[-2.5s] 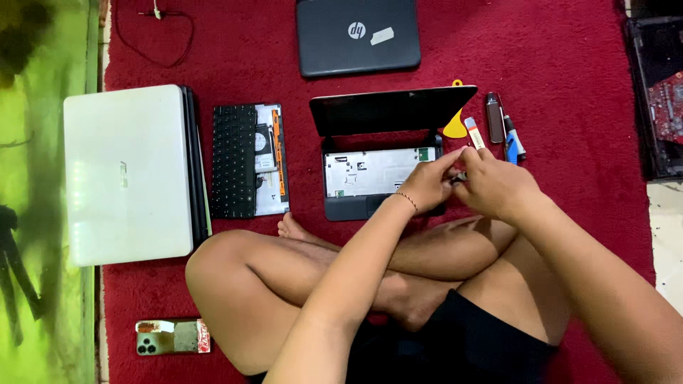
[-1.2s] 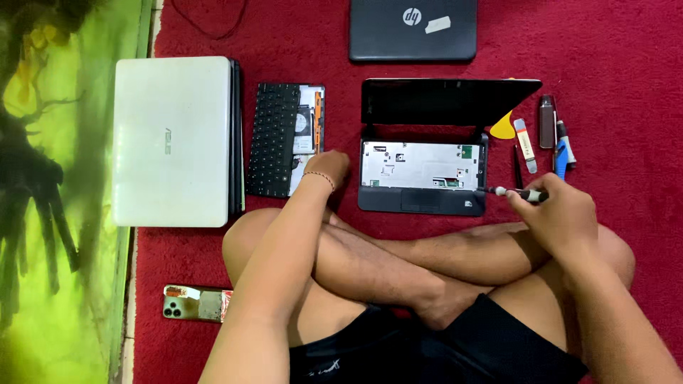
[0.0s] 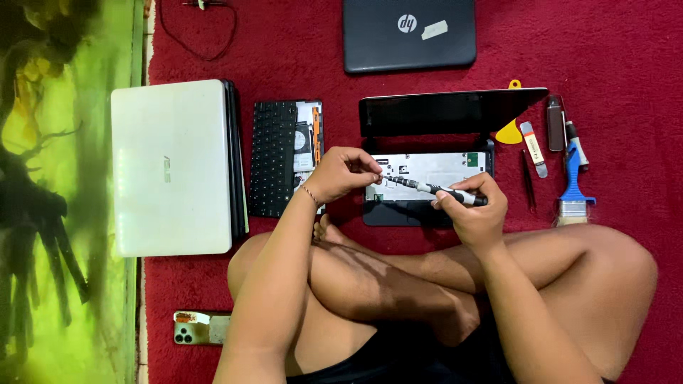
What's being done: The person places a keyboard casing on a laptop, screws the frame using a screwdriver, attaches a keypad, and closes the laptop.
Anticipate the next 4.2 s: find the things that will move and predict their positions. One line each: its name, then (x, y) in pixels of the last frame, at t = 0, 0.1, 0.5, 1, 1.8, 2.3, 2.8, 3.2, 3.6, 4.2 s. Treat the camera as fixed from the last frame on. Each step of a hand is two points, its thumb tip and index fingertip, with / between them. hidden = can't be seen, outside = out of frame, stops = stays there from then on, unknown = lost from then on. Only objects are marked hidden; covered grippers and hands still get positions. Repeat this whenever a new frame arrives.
black and silver screwdriver: (435, 190) (436, 190) (436, 192) (435, 192) (436, 193) (411, 202) (393, 200) (390, 199) hidden hidden
left hand: (377, 179)/(382, 167) (377, 180)/(382, 168) (376, 183)/(383, 171) (378, 189)/(385, 178) (377, 192)/(384, 177) (362, 193)/(358, 198) (363, 196)/(361, 195) (363, 193)/(361, 192) (354, 195)/(352, 187) (372, 202)/(376, 177)
right hand: (440, 192)/(457, 187) (439, 193)/(456, 188) (439, 194)/(457, 188) (440, 192)/(451, 189) (440, 194)/(451, 187) (412, 203)/(424, 194) (389, 201)/(399, 192) (386, 202)/(395, 192) (372, 202)/(385, 190) (365, 196)/(374, 176)

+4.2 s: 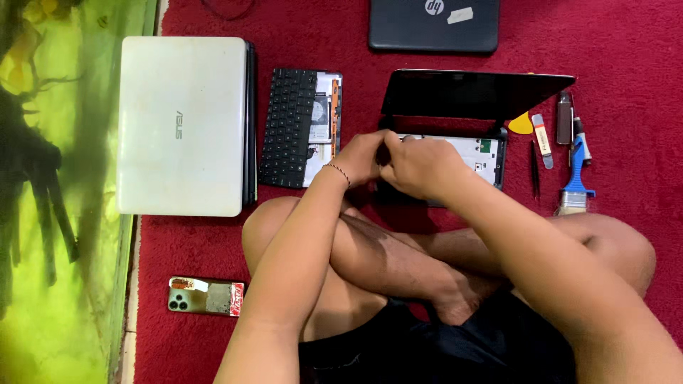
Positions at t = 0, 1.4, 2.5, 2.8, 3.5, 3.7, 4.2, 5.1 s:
black and silver screwdriver: hidden hidden hidden hidden hidden hidden (395, 178) (520, 175)
left hand: (390, 174)/(396, 150) (364, 185)/(364, 181) (369, 186)/(370, 194) (370, 195)/(370, 202) (370, 200)/(370, 198) (378, 204)/(369, 191) (377, 194)/(370, 196) (377, 195)/(369, 195)
right hand: (387, 165)/(397, 147) (394, 166)/(399, 161) (389, 167)/(402, 160) (388, 169)/(401, 162) (396, 166)/(397, 159) (396, 166)/(394, 161) (408, 176)/(414, 170) (523, 194)/(536, 191)

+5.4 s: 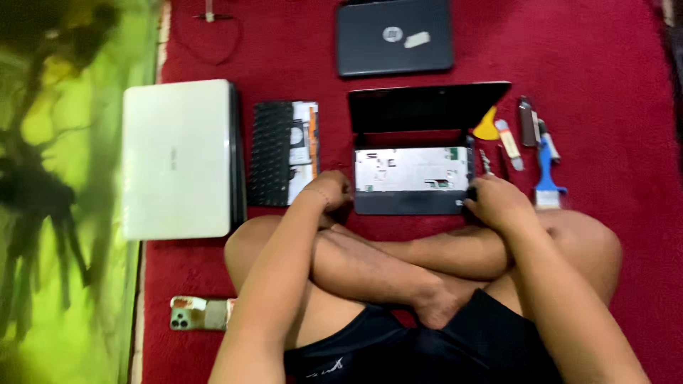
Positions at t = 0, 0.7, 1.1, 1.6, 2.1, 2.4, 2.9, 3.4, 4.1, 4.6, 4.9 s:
black laptop keyboard: (271, 154) (270, 140) (267, 134) (291, 139) (303, 161) (305, 160) (299, 158) stops
black tweezers: (503, 163) (503, 163) (503, 163) (503, 163) (503, 163) (502, 162) (508, 154) (455, 173) (444, 188) stops
left hand: (352, 197)/(349, 198) (274, 136)/(262, 131) (271, 126)/(256, 121) (312, 148)/(262, 98) (332, 150)/(281, 120) (336, 151)/(290, 121) (415, 193)/(406, 173) (429, 174)/(432, 172) (426, 206)/(428, 184) (429, 209)/(431, 186) (424, 201)/(426, 181)
right hand: (468, 203)/(472, 191) (295, 199)/(296, 184) (286, 190)/(299, 186) (293, 199)/(299, 190) (431, 197)/(431, 178) (503, 170)/(505, 157) (503, 167)/(510, 160) (458, 170)/(460, 153) (445, 187)/(439, 180) (456, 178)/(460, 180) (452, 181)/(457, 179)

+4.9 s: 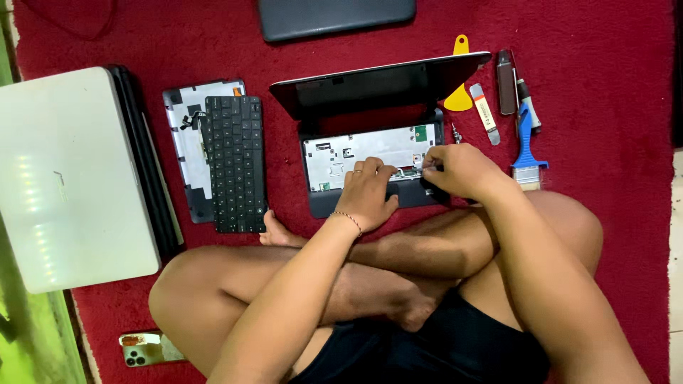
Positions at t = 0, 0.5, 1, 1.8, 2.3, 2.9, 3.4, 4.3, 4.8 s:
black tweezers: (420, 171) (420, 171) (420, 170) (419, 171) (419, 172) (419, 171) (422, 181) (445, 168) (436, 167)
right hand: (425, 173)/(430, 167) (424, 173)/(429, 169) (425, 174)/(427, 168) (428, 174)/(427, 168) (426, 175)/(426, 169) (426, 175)/(426, 170) (419, 190)/(413, 179) (439, 177)/(438, 166) (438, 173)/(444, 171)

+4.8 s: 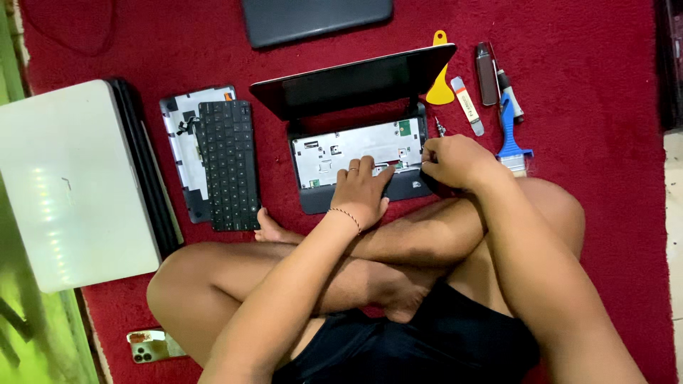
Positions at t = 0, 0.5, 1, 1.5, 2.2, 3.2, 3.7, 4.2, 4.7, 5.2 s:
black tweezers: (425, 161) (420, 162) (419, 164) (419, 164) (419, 165) (419, 166) (444, 147) (462, 140) (458, 140) (455, 140)
left hand: (387, 202)/(392, 170) (393, 199)/(399, 170) (392, 200)/(397, 171) (393, 200)/(397, 170) (393, 200)/(396, 169) (394, 200)/(402, 174) (396, 203)/(402, 170) (359, 174)/(360, 140) (212, 168)/(194, 153) (205, 163)/(197, 155)
right hand: (423, 166)/(430, 164) (428, 167)/(429, 166) (428, 168)/(427, 164) (427, 168)/(424, 164) (426, 169)/(425, 165) (426, 168)/(426, 166) (439, 155)/(438, 149) (455, 146)/(462, 142) (338, 181)/(337, 166) (251, 186)/(257, 173)

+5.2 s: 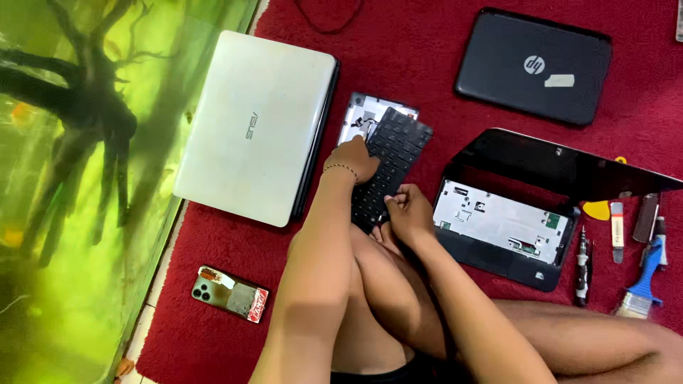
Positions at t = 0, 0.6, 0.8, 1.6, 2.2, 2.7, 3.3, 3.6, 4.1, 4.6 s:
black laptop keyboard: (384, 171) (523, 230) (542, 247) (523, 218) (524, 246) (487, 263) (489, 262) (490, 265) (492, 270) (490, 272)
left hand: (374, 163)/(362, 151) (506, 219)/(519, 188) (555, 239)/(575, 212) (521, 259)/(549, 174) (548, 248)/(560, 247) (512, 294)/(528, 277) (504, 252)/(498, 237) (502, 247)/(497, 242) stops
right hand: (388, 199)/(396, 191) (491, 272)/(494, 267) (535, 285)/(541, 257) (551, 261)/(554, 249) (559, 252)/(568, 219) (529, 249)/(527, 241) (536, 246)/(533, 239) (539, 248)/(535, 242) stops

